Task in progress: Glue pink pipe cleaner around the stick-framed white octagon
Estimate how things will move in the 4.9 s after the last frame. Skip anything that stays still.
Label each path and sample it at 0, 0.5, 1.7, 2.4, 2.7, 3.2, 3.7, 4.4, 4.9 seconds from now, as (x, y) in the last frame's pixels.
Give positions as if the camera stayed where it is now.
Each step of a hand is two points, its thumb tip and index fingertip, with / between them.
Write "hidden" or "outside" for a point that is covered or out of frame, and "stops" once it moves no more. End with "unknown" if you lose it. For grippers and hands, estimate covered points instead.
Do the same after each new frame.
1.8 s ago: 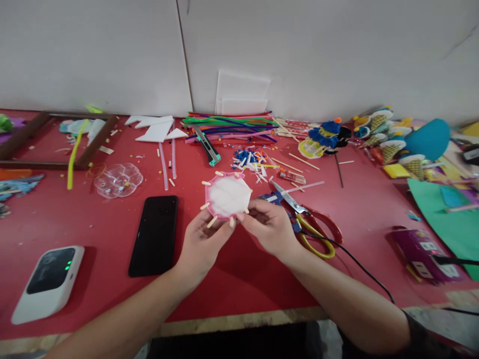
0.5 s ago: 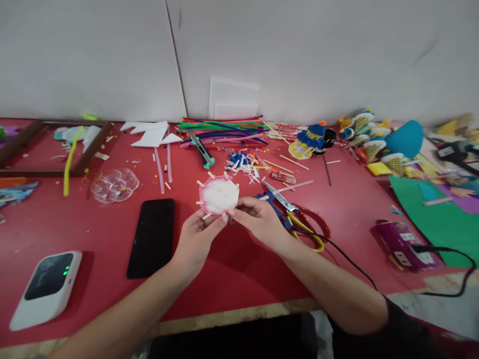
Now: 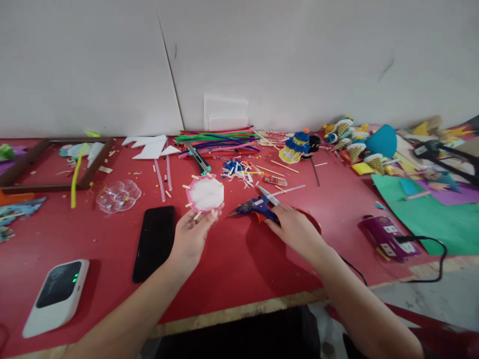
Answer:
stick-framed white octagon with pink trim: (206, 194) (203, 193) (202, 196) (226, 207) (228, 208) (227, 208) (226, 210) (223, 202) (195, 190)
blue hot glue gun: (256, 207) (308, 195) stops
scissors with red and yellow handles: (271, 197) (271, 197) (267, 221) (275, 220) (275, 220) (275, 220) (275, 220) (275, 220) (265, 221)
left hand: (219, 211)/(214, 213) (217, 211)/(212, 212) (216, 212)/(211, 212) (234, 225)/(230, 218) (234, 224)/(228, 219) (231, 223)/(226, 221) (230, 225)/(227, 221) (227, 216)/(223, 214) (202, 203)/(198, 205)
right hand: (269, 219)/(271, 217) (318, 204)/(319, 204) (284, 225)/(274, 220) (243, 225)/(229, 224) (246, 226)/(230, 226) (240, 220)/(243, 225) (236, 222)/(240, 229) (242, 215)/(244, 222) (284, 234)/(272, 222)

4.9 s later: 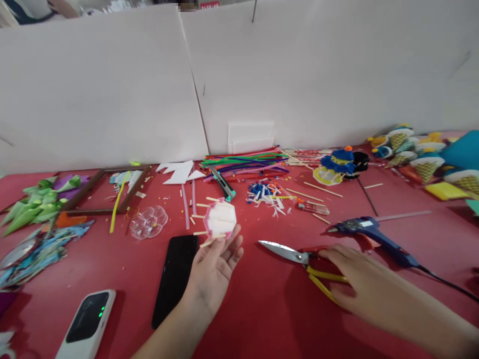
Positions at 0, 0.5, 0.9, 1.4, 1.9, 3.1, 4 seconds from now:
stick-framed white octagon with pink trim: (221, 219) (208, 218) (207, 223) (208, 226) (211, 226) (217, 225) (219, 223)
scissors with red and yellow handles: (305, 259) (294, 245) (278, 271) (276, 274) (276, 273) (280, 274) (299, 247)
right hand: (335, 281)/(315, 261) (303, 260)/(306, 250) (279, 291)/(285, 273) (276, 293)/(286, 283) (280, 288)/(285, 275) (289, 282)/(292, 286) (299, 257)/(308, 262)

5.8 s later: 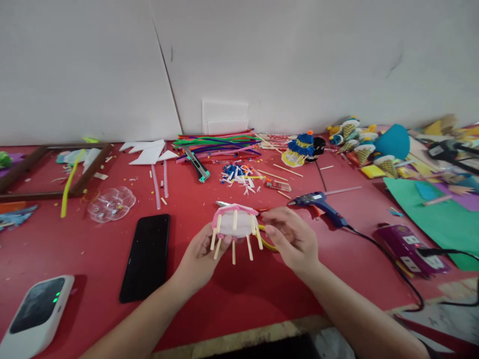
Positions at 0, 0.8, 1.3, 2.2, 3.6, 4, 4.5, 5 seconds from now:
stick-framed white octagon with pink trim: (236, 222) (241, 232) (232, 239) (231, 241) (235, 279) (234, 277) (233, 278) (229, 268)
scissors with red and yellow handles: (263, 223) (263, 223) (263, 223) (265, 204) (281, 238) (279, 236) (277, 242) (279, 230)
left hand: (234, 237)/(233, 234) (216, 240)/(222, 219) (226, 244)/(234, 235) (213, 226)/(213, 222) (229, 254)/(230, 255) (230, 252)/(231, 253) (231, 252)/(233, 253) (226, 240)/(226, 243)
right hand: (265, 229)/(261, 223) (259, 228)/(246, 227) (236, 237)/(230, 240) (259, 215)/(277, 208) (283, 255)/(288, 228) (280, 244)/(284, 232) (283, 235)/(288, 241) (285, 226)/(292, 235)

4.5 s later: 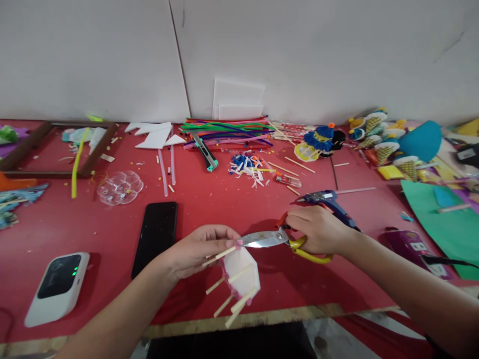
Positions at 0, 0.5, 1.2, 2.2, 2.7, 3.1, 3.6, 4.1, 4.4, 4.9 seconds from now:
stick-framed white octagon with pink trim: (241, 271) (238, 261) (235, 240) (235, 237) (235, 239) (236, 242) (235, 241) (234, 239) (232, 240) (227, 217)
scissors with red and yellow handles: (283, 237) (286, 226) (266, 216) stops
pink pipe cleaner: hidden hidden hidden hidden hidden hidden hidden hidden (235, 135) (269, 146)
left hand: (240, 247)/(241, 247) (235, 235)/(234, 236) (227, 220)/(227, 218) (219, 216)/(225, 216) (223, 220)/(228, 216) (229, 220)/(226, 221) (229, 219)/(226, 220) (228, 218)/(225, 220) (224, 219)/(223, 218) (201, 198)/(216, 202)
right hand: (289, 230)/(293, 236) (292, 222)/(298, 231) (287, 221)/(274, 216) (244, 145)/(237, 147) (250, 148)/(244, 149) (221, 146)/(217, 146) (220, 142)/(218, 144) (222, 142)/(219, 140) (226, 133)/(222, 133) (263, 145)/(255, 146)

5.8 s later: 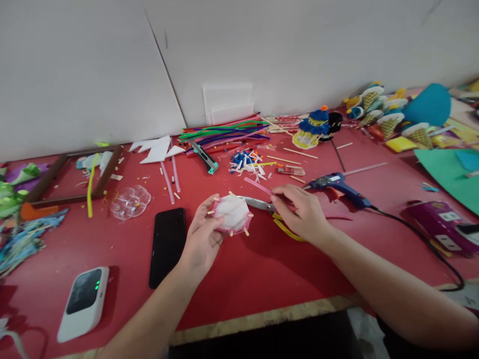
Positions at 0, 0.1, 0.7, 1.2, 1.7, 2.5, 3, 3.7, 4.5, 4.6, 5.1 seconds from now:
stick-framed white octagon with pink trim: (231, 213) (234, 213) (243, 217) (233, 205) (226, 207) (239, 208) (243, 203) (245, 205) (243, 204) (242, 204) (246, 204)
pink pipe cleaner: (293, 204) (294, 203) (292, 204) (295, 206) (302, 205) (299, 218) (300, 222) (294, 222) (292, 221) stops
left hand: (226, 217)/(218, 199) (233, 219)/(219, 197) (241, 227)/(233, 201) (230, 213)/(222, 199) (216, 207)/(212, 199) (249, 227)/(224, 197) (245, 218)/(226, 189) (242, 217)/(229, 193) stops
right hand: (275, 197)/(269, 200) (275, 198)/(268, 200) (273, 203)/(270, 204) (268, 204)/(263, 204) (273, 199)/(266, 200) (260, 222)/(250, 222) (265, 219)/(254, 221) (261, 218)/(255, 216) (258, 225)/(247, 220) (258, 226)/(245, 219) (260, 222)/(251, 225)

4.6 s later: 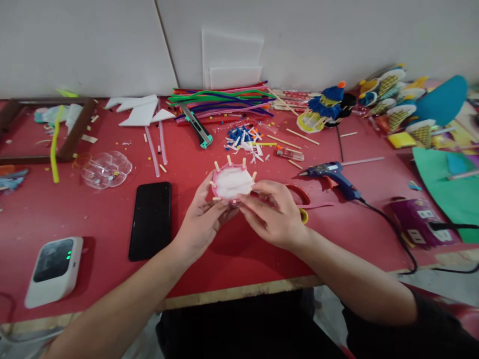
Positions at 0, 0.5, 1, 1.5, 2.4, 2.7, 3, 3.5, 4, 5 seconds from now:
stick-framed white octagon with pink trim: (233, 184) (237, 185) (233, 183) (233, 184) (233, 183) (233, 183) (229, 182) (226, 181) (221, 178) (210, 172)
pink pipe cleaner: (281, 205) (283, 205) (284, 204) (283, 203) (284, 202) (282, 201) (282, 200) (281, 198) (270, 203) (218, 224)
left hand: (233, 200)/(217, 171) (235, 202)/(219, 171) (234, 202)/(230, 190) (234, 206)/(232, 188) (235, 208)/(231, 190) (240, 206)/(233, 194) (237, 203)/(228, 193) (234, 201)/(226, 194) (229, 196)/(221, 194) (218, 191)/(214, 191)
right hand: (247, 209)/(235, 201) (250, 205)/(240, 207) (250, 202)/(241, 202) (257, 200)/(239, 198) (253, 205)/(239, 200) (252, 206)/(239, 203) (250, 206)/(235, 203) (250, 199)/(243, 199) (246, 206)/(241, 207) (232, 251)/(218, 238)

